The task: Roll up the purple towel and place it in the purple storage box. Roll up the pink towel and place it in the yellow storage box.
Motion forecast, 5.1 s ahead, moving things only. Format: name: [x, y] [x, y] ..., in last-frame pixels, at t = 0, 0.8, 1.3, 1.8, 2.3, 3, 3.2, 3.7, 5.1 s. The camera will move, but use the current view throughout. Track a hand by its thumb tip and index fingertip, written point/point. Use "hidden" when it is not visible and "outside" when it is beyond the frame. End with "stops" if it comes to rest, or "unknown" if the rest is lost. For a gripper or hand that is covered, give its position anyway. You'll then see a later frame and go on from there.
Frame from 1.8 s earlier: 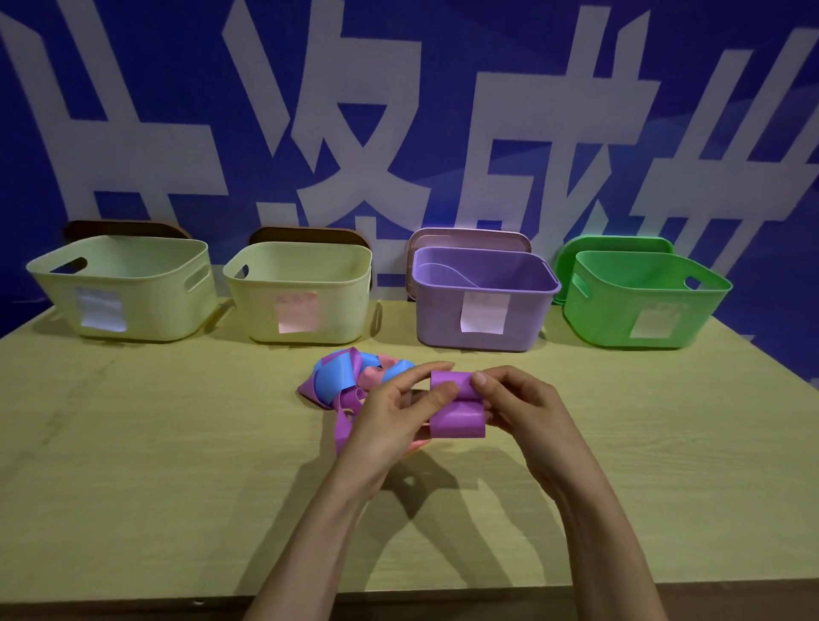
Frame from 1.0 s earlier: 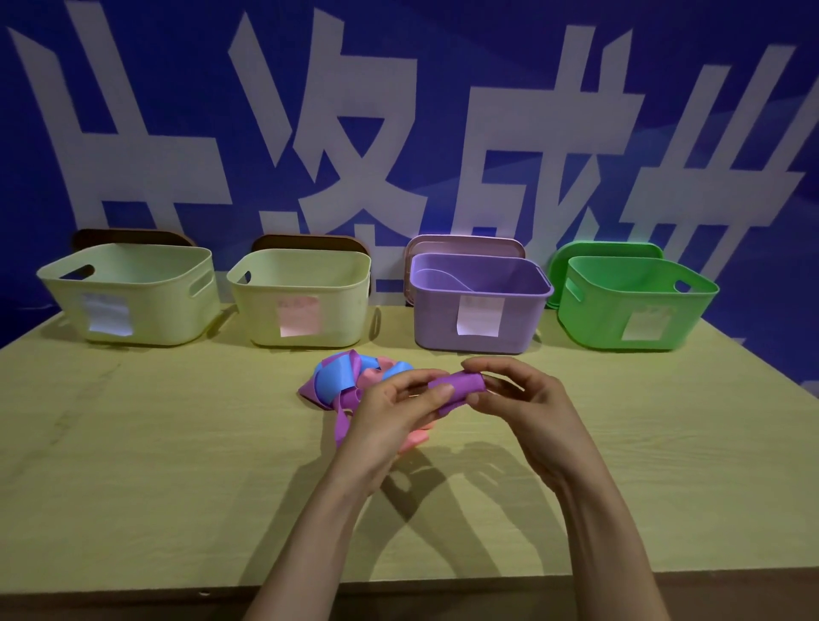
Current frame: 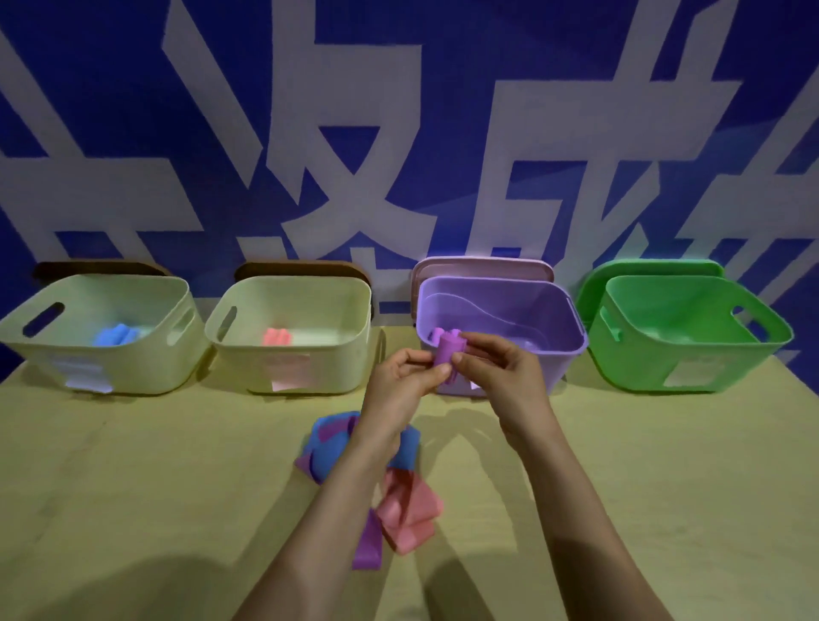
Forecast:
purple towel band: [448, 351] [477, 292] [471, 342] [468, 341] [470, 334] [470, 334] [470, 334] hidden hidden
pink towel band: [407, 508] [407, 508] [407, 508] [407, 508] [407, 508] [416, 507] [409, 520] [443, 439] [468, 387]
blue towel band: [340, 444] [340, 444] [340, 444] [340, 444] [340, 444] [347, 425] [343, 427] [383, 430] [410, 450]
purple towel band: [367, 535] [367, 535] [367, 535] [367, 535] [367, 535] [352, 507] [359, 524] [355, 510] outside
left hand: [448, 367]/[439, 359] [472, 308]/[479, 302] [450, 328]/[452, 340] [455, 329]/[461, 332] [451, 289]/[460, 281] [351, 442]/[345, 415] [363, 475]/[357, 435] [330, 479]/[339, 448] [405, 424]/[413, 413]
right hand: [452, 358]/[458, 337] [479, 293]/[480, 290] [469, 337]/[479, 345] [474, 336]/[480, 343] [473, 271]/[470, 276] [378, 428]/[384, 397] [372, 473]/[386, 429] [451, 420]/[450, 418] [462, 377]/[445, 372]

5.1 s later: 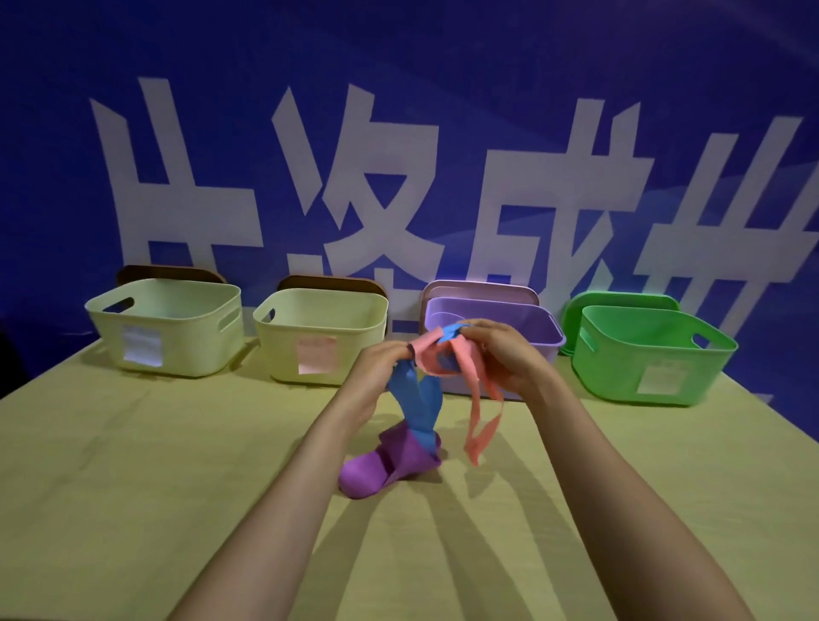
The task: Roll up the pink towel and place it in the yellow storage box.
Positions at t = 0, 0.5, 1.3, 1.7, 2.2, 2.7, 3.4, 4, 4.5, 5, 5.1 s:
pink towel band: [466, 365] [455, 378] [468, 401] [431, 363] [429, 377] [424, 390] [437, 388] [439, 388] [439, 379] [452, 366] [457, 363]
blue towel band: [417, 394] [414, 420] [449, 431] [430, 425] [422, 427] [411, 444] [434, 448] [420, 442] [417, 432] [437, 432] [439, 424]
left hand: [416, 355]/[422, 355] [415, 356]/[416, 364] [457, 400]/[454, 378] [432, 368]/[428, 361] [399, 363]/[405, 356] [404, 364]/[408, 363] [417, 386]/[428, 381] [423, 366]/[435, 365] [408, 349]/[427, 357] [425, 356]/[427, 375] [434, 367]/[438, 382]
right hand: [461, 333]/[448, 330] [457, 351]/[447, 342] [469, 376]/[454, 360] [458, 376]/[448, 359] [452, 362]/[450, 356] [425, 371]/[417, 367] [446, 377]/[438, 360] [440, 363]/[435, 368] [436, 369]/[435, 344] [468, 343]/[462, 352] [465, 351]/[458, 353]

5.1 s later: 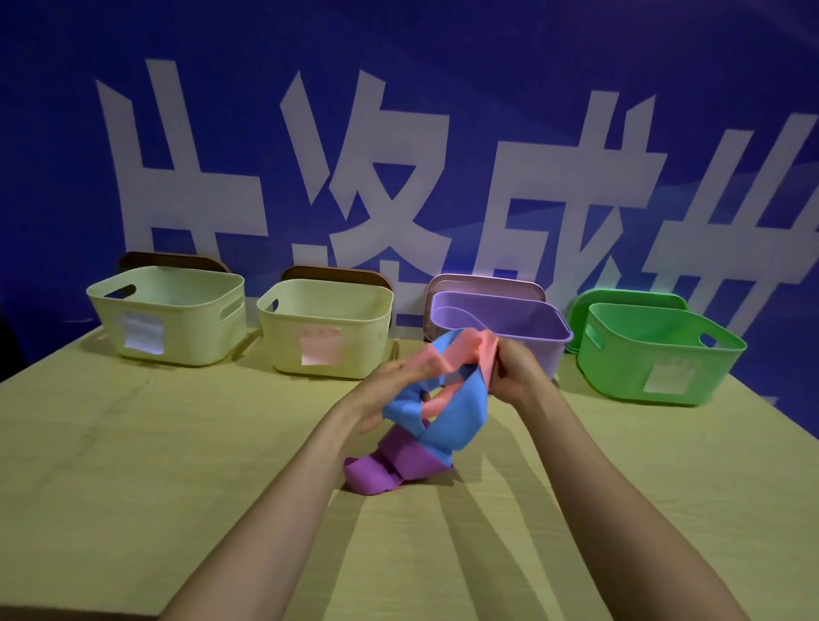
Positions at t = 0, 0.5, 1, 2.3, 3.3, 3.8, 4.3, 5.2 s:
pink towel band: [461, 359] [467, 378] [440, 369] [491, 388] [463, 372] [490, 350] [512, 322] [482, 509]
blue towel band: [448, 415] [433, 420] [423, 466] stops
left hand: [443, 358]/[446, 374] [403, 335]/[419, 351] [434, 317]/[441, 306] [421, 341]/[422, 340] [473, 307]/[466, 295] [516, 293]/[504, 275] [514, 399]/[508, 396] [469, 496]/[469, 499]
right hand: [473, 343]/[466, 345] [480, 330]/[457, 353] [445, 343]/[439, 346] [527, 323]/[528, 326] [478, 313]/[479, 310] [508, 251]/[510, 254] [545, 235]/[547, 234] [496, 390]/[504, 391]

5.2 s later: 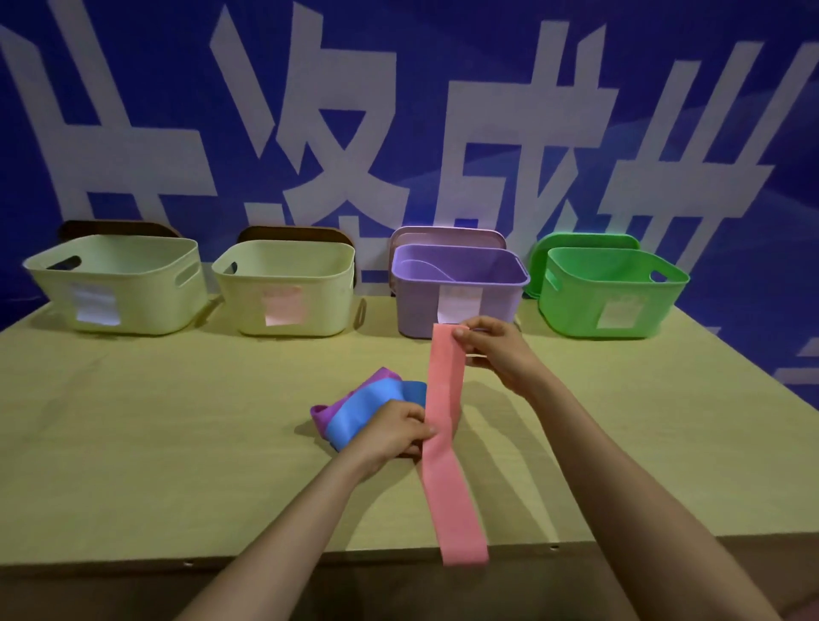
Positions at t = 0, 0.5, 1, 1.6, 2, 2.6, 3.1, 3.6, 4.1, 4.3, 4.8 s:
left hand: [431, 431]/[431, 434] [446, 360]/[433, 348] [446, 344]/[457, 338] [447, 336]/[459, 351] [450, 344]/[459, 351] [447, 362]/[455, 353] [451, 343]/[461, 354] [451, 352]/[454, 352] [456, 371]/[463, 362] [457, 371]/[462, 361] [453, 368]/[459, 355]
right hand: [453, 333]/[460, 333] [452, 339]/[451, 339] [460, 342]/[455, 335] [459, 354]/[453, 342] [462, 346]/[453, 359] [462, 365]/[463, 351] [460, 363]/[461, 350] [465, 349]/[456, 356] [461, 363]/[462, 350] [459, 372]/[460, 358] [466, 352]/[459, 352]

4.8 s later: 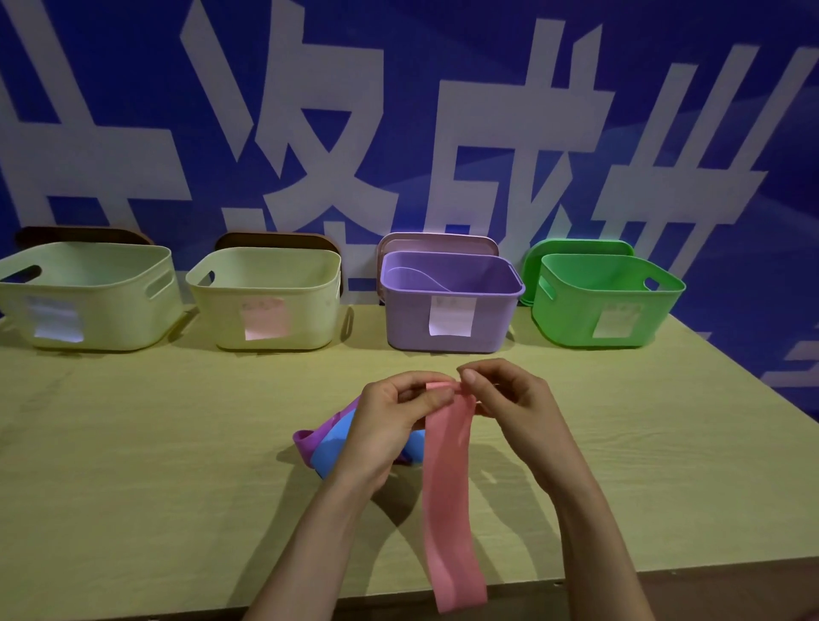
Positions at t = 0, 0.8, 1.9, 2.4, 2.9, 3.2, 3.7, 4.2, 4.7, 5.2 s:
pink towel band: [448, 487] [461, 480] [441, 437] [429, 436] [431, 431] [439, 434] [437, 425] [445, 423] [448, 415] [443, 415]
left hand: [449, 392]/[456, 378] [460, 394]/[464, 372] [454, 400]/[453, 374] [443, 390]/[441, 367] [447, 401]/[446, 387] [450, 407]/[442, 386] [442, 376]/[444, 371] [446, 381]/[450, 370] [448, 398]/[447, 384] [442, 401]/[444, 380]
right hand: [464, 376]/[455, 375] [466, 392]/[472, 371] [455, 397]/[463, 373] [449, 376]/[444, 380] [461, 383]/[459, 371] [454, 404]/[460, 380] [457, 380]/[456, 358] [456, 370]/[452, 365] [454, 371]/[453, 362] [450, 386]/[451, 367]

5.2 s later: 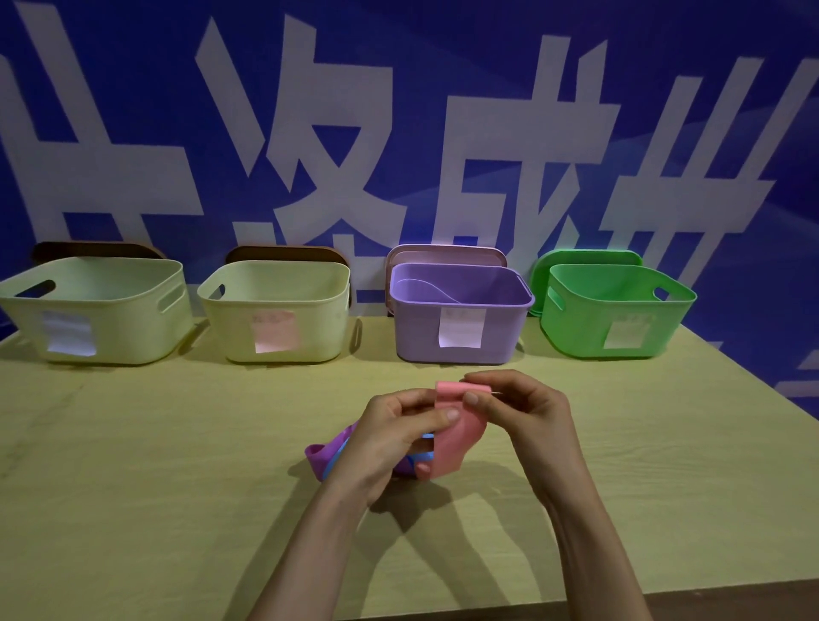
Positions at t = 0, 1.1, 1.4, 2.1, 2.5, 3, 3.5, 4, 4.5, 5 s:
pink towel band: [458, 429] [464, 428] [457, 421] [458, 431] [461, 427] [462, 416] [456, 413] [457, 408] [446, 405] [438, 403]
left hand: [457, 415]/[458, 393] [465, 398]/[461, 368] [462, 403]/[463, 396] [463, 387]/[473, 390] [463, 395]/[466, 386] [460, 399]/[459, 380] [456, 386]/[457, 381] [450, 382]/[451, 371] [450, 404]/[459, 386] [442, 394]/[445, 385]
right hand: [465, 399]/[465, 380] [478, 383]/[469, 384] [477, 383]/[470, 378] [471, 411]/[473, 385] [473, 390]/[465, 390] [474, 389]/[474, 374] [467, 407]/[469, 382] [463, 387]/[456, 379] [455, 407]/[454, 384] [449, 381]/[440, 386]

